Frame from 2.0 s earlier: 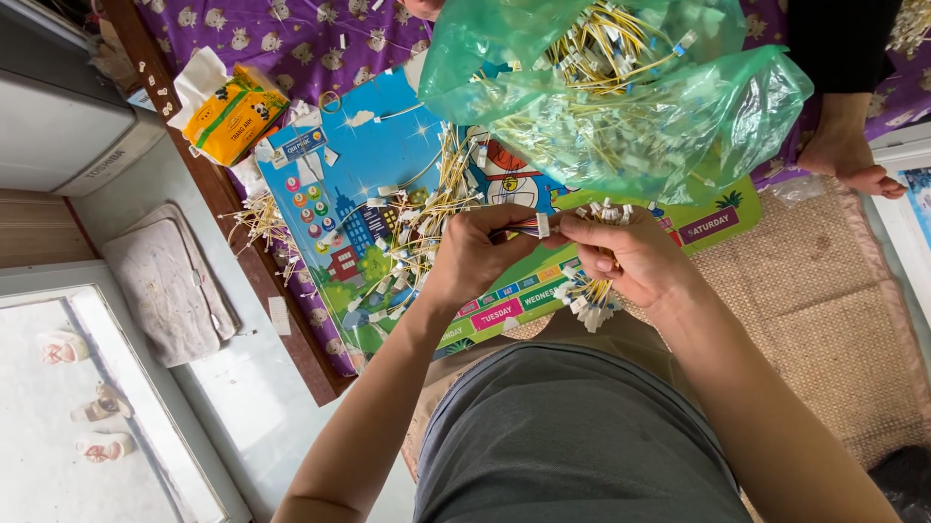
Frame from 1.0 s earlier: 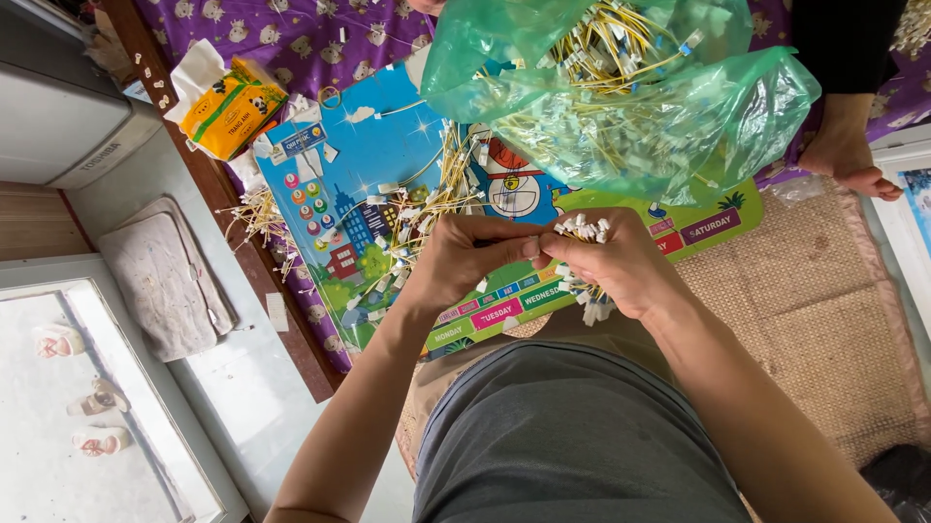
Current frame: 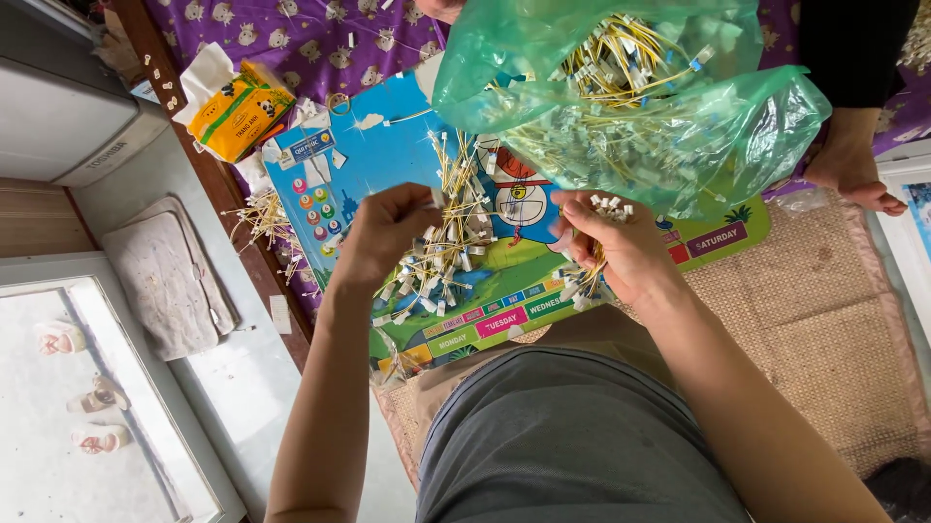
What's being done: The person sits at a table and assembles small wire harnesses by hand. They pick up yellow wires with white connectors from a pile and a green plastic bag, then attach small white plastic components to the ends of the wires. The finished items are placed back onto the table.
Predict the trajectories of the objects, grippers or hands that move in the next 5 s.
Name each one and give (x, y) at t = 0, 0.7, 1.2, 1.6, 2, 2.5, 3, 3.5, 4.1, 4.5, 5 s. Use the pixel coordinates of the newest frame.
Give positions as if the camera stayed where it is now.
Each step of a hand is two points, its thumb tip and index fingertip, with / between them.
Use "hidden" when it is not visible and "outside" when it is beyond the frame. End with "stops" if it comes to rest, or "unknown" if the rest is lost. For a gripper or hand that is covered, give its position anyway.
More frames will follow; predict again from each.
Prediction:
bundle of yellow wires with white connectors: (594, 256) (622, 289) (624, 278) (606, 272) (613, 276) (614, 285) (616, 286) (596, 276) (635, 251) (578, 267) (682, 244)
white connector with multicolored wires: (431, 200) (549, 196) (564, 201) (560, 230) (559, 232) (553, 250) (551, 250) (535, 244) (414, 148) (446, 221) (540, 211)
single yellow wire with white connectors: hidden hidden hidden hidden hidden hidden hidden hidden (435, 138) (470, 212) (625, 181)
left hand: (434, 207)/(447, 204) (553, 204)/(550, 198) (568, 210)/(573, 207) (566, 230)/(577, 219) (562, 245)/(572, 229) (550, 250)/(564, 237) (561, 272)/(572, 235) (555, 255)/(565, 230) (412, 157)/(406, 159) (447, 207)/(458, 225) (550, 212)/(551, 205)
right hand: (566, 208)/(559, 198) (592, 258)/(589, 249) (585, 239)/(578, 236) (586, 232)/(576, 229) (577, 244)/(568, 225) (573, 249)/(562, 246) (580, 246)/(567, 238) (579, 239)/(571, 238) (637, 210)/(648, 215) (550, 218)/(559, 230) (650, 204)/(655, 192)

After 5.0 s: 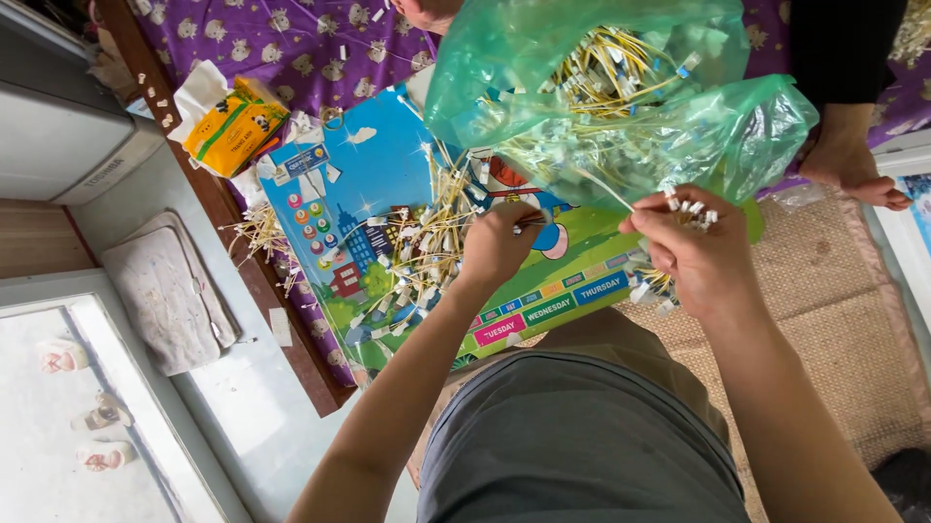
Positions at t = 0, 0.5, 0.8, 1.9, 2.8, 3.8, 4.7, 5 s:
bundle of yellow wires with white connectors: (666, 254) (674, 262) (669, 263) (621, 285) (624, 297) (628, 274) (623, 290) (601, 291)
white connector with multicolored wires: (529, 222) (544, 225) (564, 220) (560, 243) (555, 273) (422, 233) (531, 221) (549, 231)
left hand: (539, 223)/(540, 215) (536, 229)/(533, 226) (549, 221)/(543, 222) (570, 254)/(580, 235) (556, 274)/(574, 260) (434, 226)/(438, 224) (529, 230)/(534, 229) (550, 239)/(556, 234)
right hand: (634, 216)/(638, 204) (648, 214)/(652, 202) (647, 212)/(653, 200) (592, 252)/(586, 240) (580, 264)/(571, 266) (607, 210)/(605, 219) (587, 253)/(583, 261) (561, 251)/(558, 256)

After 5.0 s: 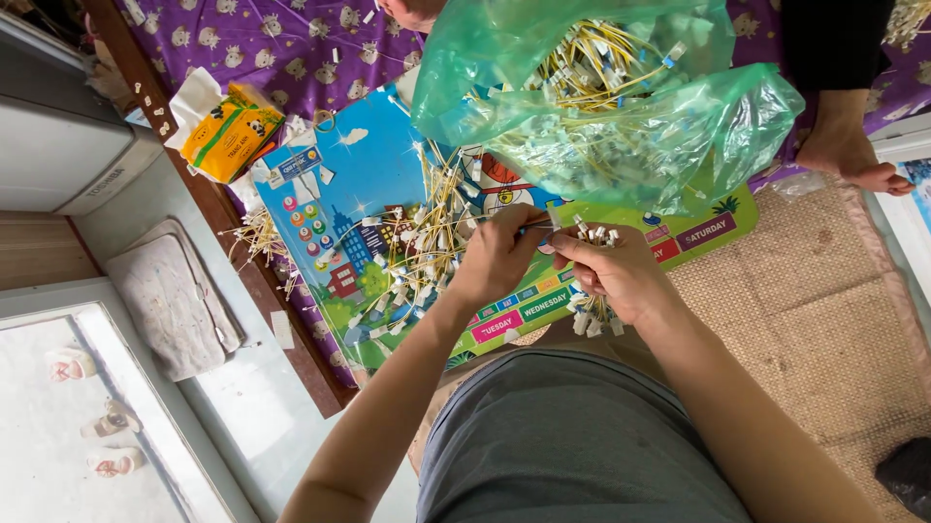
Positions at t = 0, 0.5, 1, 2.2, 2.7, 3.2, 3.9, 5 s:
bundle of yellow wires with white connectors: (595, 280) (594, 278) (604, 275) (598, 285) (610, 267) (592, 275) (611, 293) (593, 288)
white connector with multicolored wires: (541, 222) (556, 222) (540, 241) (528, 267) (348, 233) (465, 258) (509, 223) (547, 242)
left hand: (543, 230)/(549, 225) (554, 229)/(558, 224) (541, 248)/(551, 233) (537, 273)/(542, 260) (350, 242)/(343, 241) (479, 261)/(475, 252) (500, 229)/(502, 232) (545, 246)/(557, 232)
right hand: (553, 242)/(551, 247) (569, 239)/(564, 241) (568, 236)/(567, 229) (549, 272)/(544, 273) (590, 218)/(605, 224) (564, 222)/(548, 212) (566, 268)/(562, 263) (565, 247)/(556, 250)

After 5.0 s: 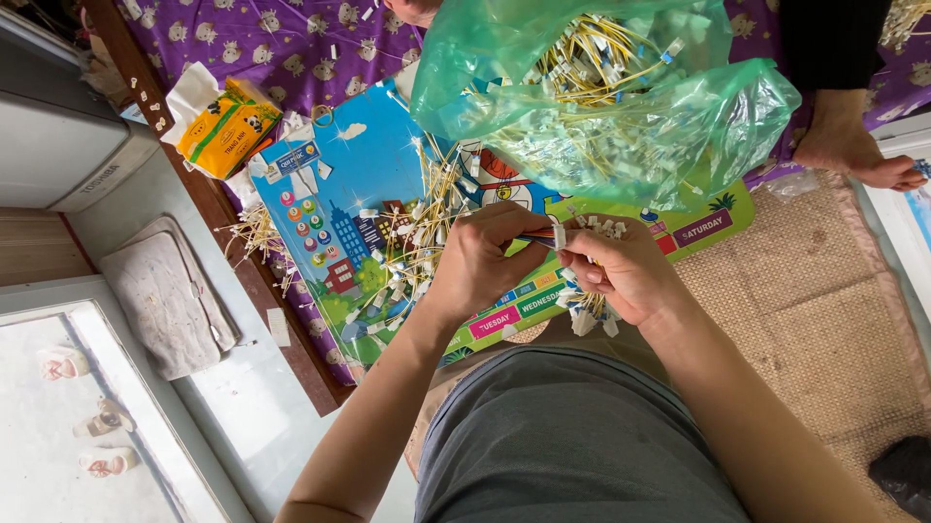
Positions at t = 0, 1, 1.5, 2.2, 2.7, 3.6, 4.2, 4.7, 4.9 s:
bundle of yellow wires with white connectors: (591, 282) (586, 280) (587, 284) (590, 271) (592, 272) (612, 260) (494, 259) (520, 282) (586, 281)
white connector with multicolored wires: (545, 235) (533, 243) (530, 250) (518, 258) (520, 257) (411, 215) (315, 304) (457, 284) (475, 247)
left hand: (544, 239)/(556, 225) (535, 248)/(548, 238) (540, 248)/(549, 237) (530, 264)/(538, 250) (540, 265)/(549, 244) (427, 204)/(424, 201) (320, 285)/(330, 283) (465, 289)/(467, 276) (494, 252)/(493, 247)
right hand: (563, 241)/(555, 244) (554, 241)/(550, 224) (553, 250)/(547, 254) (537, 256)/(528, 260) (538, 259)/(535, 259) (592, 216)/(594, 222) (448, 244)/(444, 251) (474, 269)/(465, 265) (544, 269)/(534, 267)

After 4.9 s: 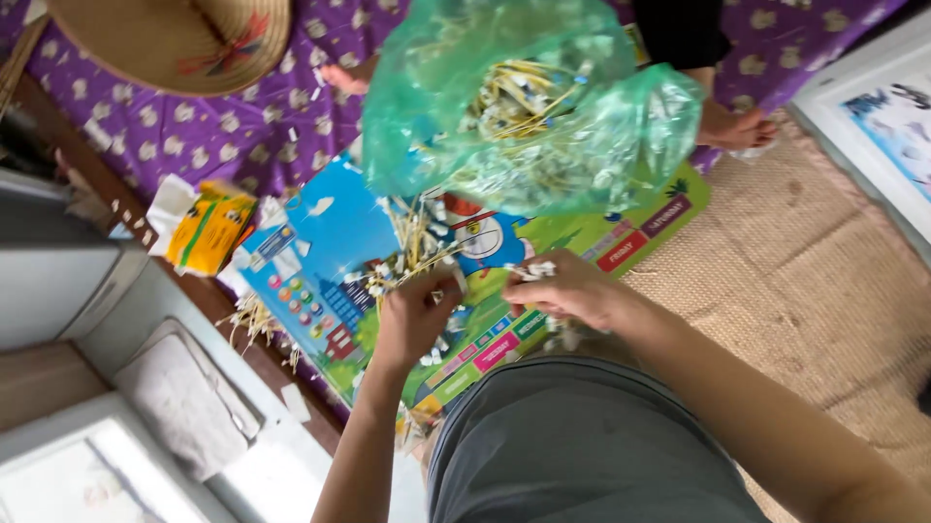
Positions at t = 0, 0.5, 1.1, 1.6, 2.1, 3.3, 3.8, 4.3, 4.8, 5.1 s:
bundle of yellow wires with white connectors: (551, 302) (573, 302) (551, 296) (538, 290) (532, 302) (536, 307) (531, 315) (600, 174) (512, 110) (527, 59)
white connector with multicolored wires: (444, 288) (486, 255) (474, 259) (474, 254) (465, 283) (457, 316) (473, 289) (482, 129) (435, 112) (397, 94)
left hand: (462, 290)/(461, 285) (475, 259)/(482, 266) (469, 263)/(477, 264) (474, 266)/(484, 263) (475, 286)/(476, 264) (457, 315)/(469, 294) (492, 297)/(486, 274) (479, 136)/(485, 122) (419, 76)/(387, 29) (408, 102)/(408, 53)
right hand: (509, 298)/(502, 297) (528, 286)/(526, 285) (504, 269)/(507, 269) (491, 267)/(495, 263) (489, 285)/(485, 283) (483, 303)/(474, 301) (497, 274)/(491, 280) (643, 56)/(611, 99) (469, 131)/(474, 127) (432, 72)/(463, 50)

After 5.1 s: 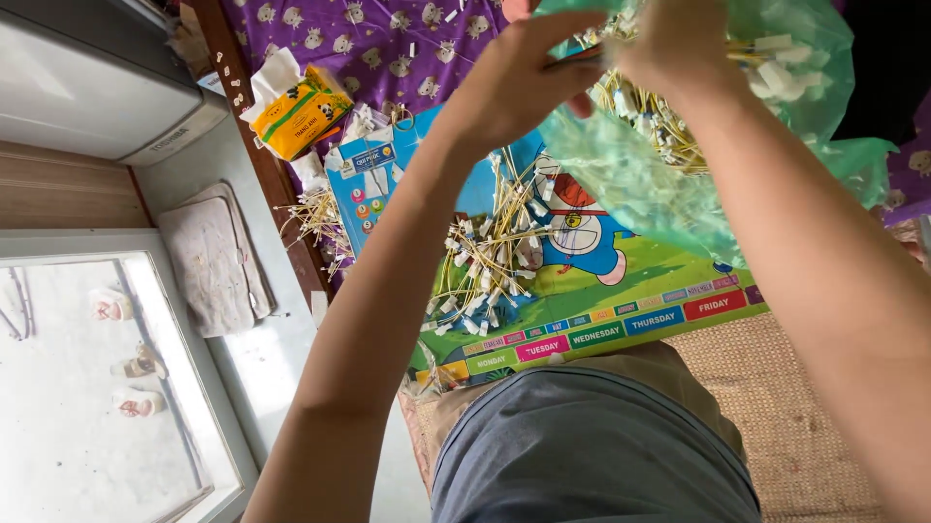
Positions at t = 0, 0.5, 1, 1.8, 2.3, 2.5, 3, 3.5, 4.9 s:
bundle of yellow wires with white connectors: (706, 58) (689, 72) stops
white connector with multicolored wires: (579, 60) (510, 172) hidden hidden hidden hidden hidden hidden hidden
loose pile of yellow wires: (490, 250) (490, 250) (490, 250) (449, 258) (449, 244) (451, 239) (440, 232) (451, 235) (443, 234)
left hand: (591, 73)/(610, 17) (525, 173)/(505, 168) (454, 242)/(412, 211) (458, 279)/(445, 246) (444, 271)/(418, 247) (497, 280)/(473, 274) (497, 262)/(473, 258) (509, 256)/(493, 257) (462, 252)/(452, 255)
right hand: (599, 41)/(642, 27) (607, 89)/(592, 74) (535, 250)/(544, 221) (461, 229)/(453, 225) (519, 225)/(523, 225) (496, 236)/(511, 233) (475, 237)/(484, 246) (505, 232)/(522, 233) (491, 248)/(498, 247)

